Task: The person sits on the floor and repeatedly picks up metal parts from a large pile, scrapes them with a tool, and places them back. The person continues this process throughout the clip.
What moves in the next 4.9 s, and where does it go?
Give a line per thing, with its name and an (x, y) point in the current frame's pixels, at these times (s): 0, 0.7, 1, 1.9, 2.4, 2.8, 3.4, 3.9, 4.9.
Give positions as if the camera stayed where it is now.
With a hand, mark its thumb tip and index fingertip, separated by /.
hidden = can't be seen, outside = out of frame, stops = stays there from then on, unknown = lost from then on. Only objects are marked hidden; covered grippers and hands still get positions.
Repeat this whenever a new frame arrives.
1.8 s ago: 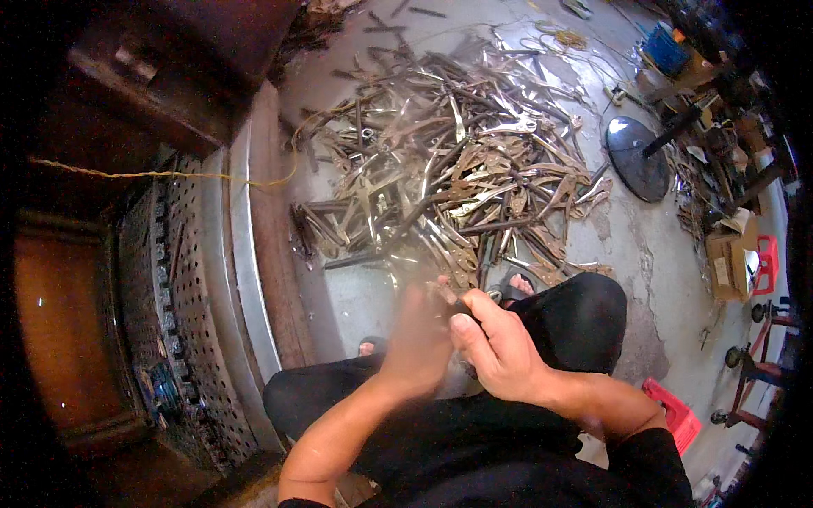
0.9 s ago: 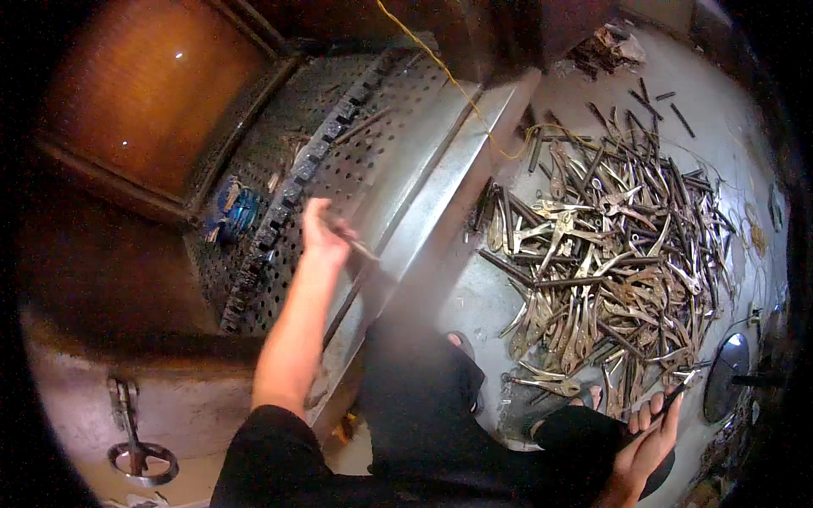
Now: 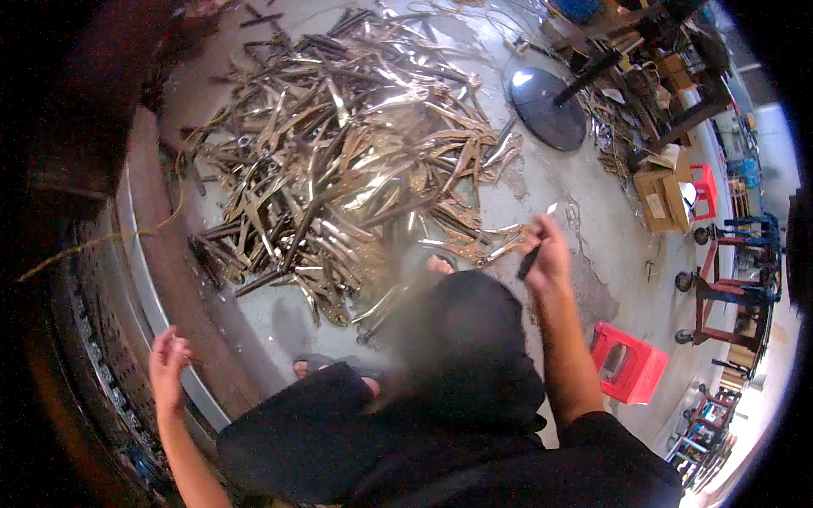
black utility knife: (533, 251) (468, 250) (455, 262) (456, 260) (468, 274) (500, 255) (616, 296) (370, 392) (377, 364)
metal locking pliers: hidden hidden (390, 178) (372, 179) (386, 187) (315, 269) (286, 440) (319, 413) (368, 444)
left hand: (181, 347)/(173, 328) (346, 231)/(341, 203) (359, 223)/(352, 191) (380, 190)/(377, 176) (390, 217)/(391, 197) (308, 250)/(301, 228) (281, 457)/(236, 421) (296, 417)/(299, 371) unknown
right hand: (543, 216)/(539, 224) (459, 234)/(458, 237) (443, 254)/(442, 257) (446, 253)/(445, 256) (462, 254)/(461, 256) (494, 229)/(491, 231) (634, 251)/(612, 229) (365, 419)/(349, 399) (360, 395)/(367, 378)

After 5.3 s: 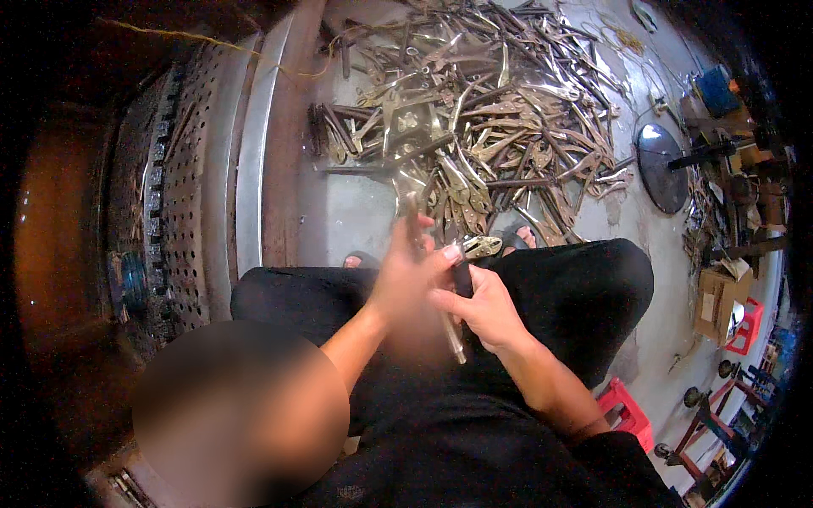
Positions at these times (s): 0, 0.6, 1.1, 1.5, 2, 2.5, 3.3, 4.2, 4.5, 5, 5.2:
black utility knife: (460, 274) (450, 264) (452, 263) (451, 264) (471, 260) (509, 254) (459, 281) (454, 285) (463, 279) (497, 277) (495, 255)
metal locking pliers: (432, 279) (414, 306) (416, 309) (424, 309) (426, 301) (431, 278) (437, 295) (439, 291) (447, 287) (282, 242) (199, 224)
left hand: (431, 239)/(437, 227) (414, 270)/(446, 259) (436, 293)/(446, 282) (440, 294)/(445, 268) (425, 262)/(442, 244) (437, 302)/(446, 257) (434, 295)/(445, 258) (440, 297)/(449, 258) (456, 296)/(452, 255) (274, 218)/(271, 199) (161, 211)/(174, 211)
right hand: (434, 284)/(434, 285) (452, 257)/(451, 271) (451, 259)/(448, 272) (449, 265)/(444, 273) (482, 246)/(460, 262) (518, 237)/(497, 251) (456, 287)/(454, 286) (456, 282)/(456, 299) (464, 280)/(460, 294) (512, 238)/(488, 248) (511, 237)/(491, 248)

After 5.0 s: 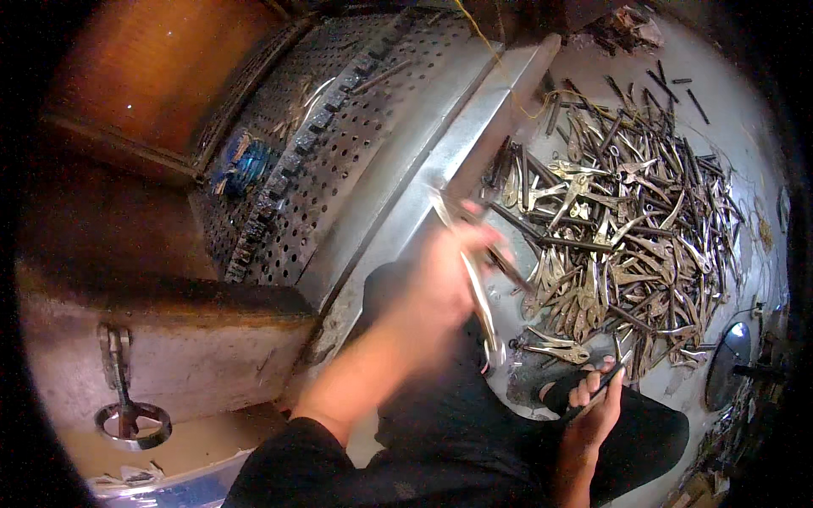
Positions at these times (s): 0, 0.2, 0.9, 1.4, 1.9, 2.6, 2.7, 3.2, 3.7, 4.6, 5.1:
black utility knife: (597, 390) (603, 372) (586, 370) (587, 380) (586, 377) (617, 396) (619, 393) (607, 351) (646, 360) (606, 352) (596, 354)
metal locking pliers: (475, 264) (377, 179) hidden hidden hidden hidden hidden hidden hidden hidden hidden
metal locking pliers: hidden hidden hidden hidden (617, 206) (541, 263) (543, 280) (565, 348) (557, 369) (566, 362) (557, 370)
left hand: (488, 242)/(484, 218) (348, 141)/(359, 150) (445, 118)/(446, 109) (604, 243)/(612, 245) (611, 203)/(619, 198) (546, 236)/(573, 244) (550, 248)/(571, 267) (589, 315)/(596, 344) (591, 364)/(598, 349) (592, 355)/(592, 348) (585, 364)/(586, 349)
right hand: (626, 368)/(605, 365) (622, 366)/(604, 365) (607, 363)/(589, 361) (599, 373)/(579, 372) (598, 371)/(580, 370) (639, 385)/(619, 379) (642, 377)/(620, 373) (610, 351)/(597, 361) (633, 342)/(641, 328) (611, 354)/(595, 370) (599, 356)/(587, 356)

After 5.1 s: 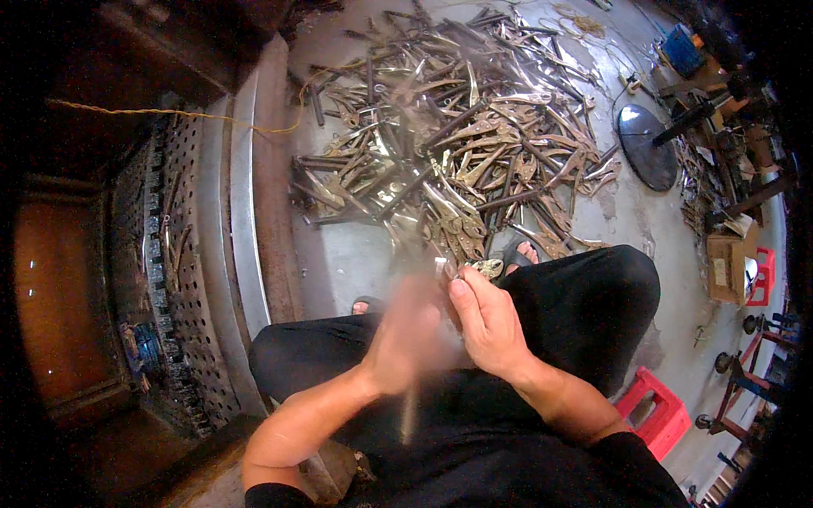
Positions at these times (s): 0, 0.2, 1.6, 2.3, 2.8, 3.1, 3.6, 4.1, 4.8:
black utility knife: (452, 284) (443, 286) (474, 287) (483, 292) (480, 284) (487, 281) (443, 288) (440, 303) (440, 307)
metal locking pliers: (419, 333) (418, 333) (415, 325) (417, 299) (379, 284) (391, 300) (406, 297) (417, 315) (419, 318)
left hand: (433, 311)/(441, 287) (430, 314)/(441, 286) (438, 313)/(429, 286) (437, 307)/(437, 290) (384, 260)/(408, 241) (427, 317)/(442, 272) (424, 301)/(415, 266) (455, 345)/(411, 264) (450, 373)/(418, 285)
right hand: (453, 286)/(449, 291) (448, 287)/(444, 296) (457, 299)/(462, 299) (494, 263)/(465, 286) (447, 291)/(452, 279) (447, 297)/(459, 287) (447, 285)/(441, 293) (437, 309)/(438, 306) (423, 342)/(432, 329)

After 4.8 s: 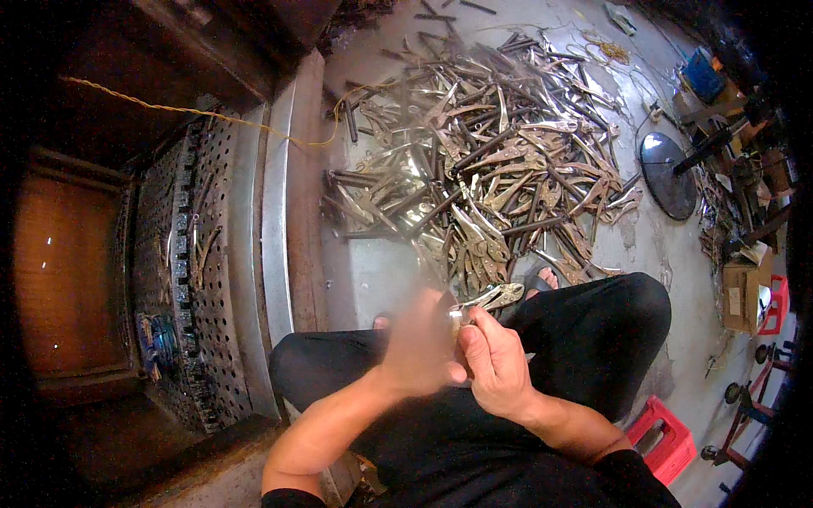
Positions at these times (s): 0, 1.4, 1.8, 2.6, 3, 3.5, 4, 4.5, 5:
black utility knife: (465, 324) (482, 327) (519, 314) (518, 283) (675, 276) (699, 287) (699, 292) (672, 284) (583, 293)
metal locking pliers: (445, 333) (447, 305) (221, 287) hidden hidden hidden hidden hidden hidden
metal locking pliers: hidden hidden hidden hidden hidden (478, 154) (491, 146) (422, 141) (403, 301)
left hand: (471, 385)/(445, 302) (470, 330)/(434, 279) (181, 269)/(177, 263) (135, 248)/(135, 255) (368, 191)/(368, 176) (497, 171)/(504, 144) (500, 172)/(504, 148) (409, 109)/(417, 122) (384, 266)/(444, 266)
right hand: (447, 356)/(456, 344) (495, 305)/(472, 320) (535, 268)/(511, 286) (534, 254)/(514, 262) (697, 254)/(676, 245) (710, 291)/(696, 278) (706, 291)/(690, 288) (688, 272)/(666, 264) (600, 265)/(568, 278)

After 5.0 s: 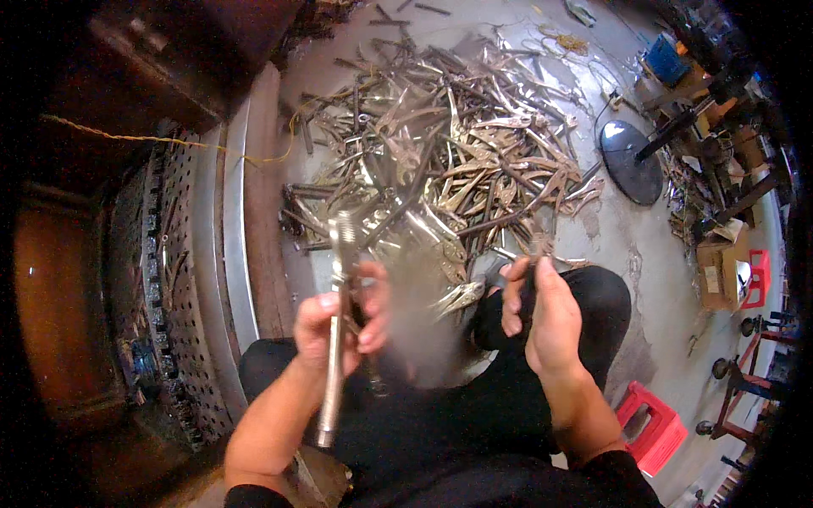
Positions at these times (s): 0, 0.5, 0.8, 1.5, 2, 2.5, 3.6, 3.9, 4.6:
black utility knife: (530, 290) (440, 295) (438, 303) (438, 306) (443, 306) (502, 293) (427, 326) stops
metal locking pliers: (343, 311) (385, 340) (391, 349) (399, 354) (399, 348) (406, 302) (411, 338) stops
left hand: (319, 280)/(381, 274) (383, 325)/(408, 318) (404, 338)/(418, 309) (418, 344)/(440, 318) (427, 339)/(427, 306) (417, 328)/(418, 290) (435, 358)/(427, 325) (422, 361)/(411, 314) (414, 363)/(411, 298)
right hand: (546, 260)/(513, 276) (440, 304)/(439, 306) (435, 306)/(438, 308) (432, 312)/(429, 312) (435, 307)/(427, 308) (519, 265)/(492, 277) (426, 333)/(417, 316) (427, 338)/(418, 317) (426, 338)/(421, 331)

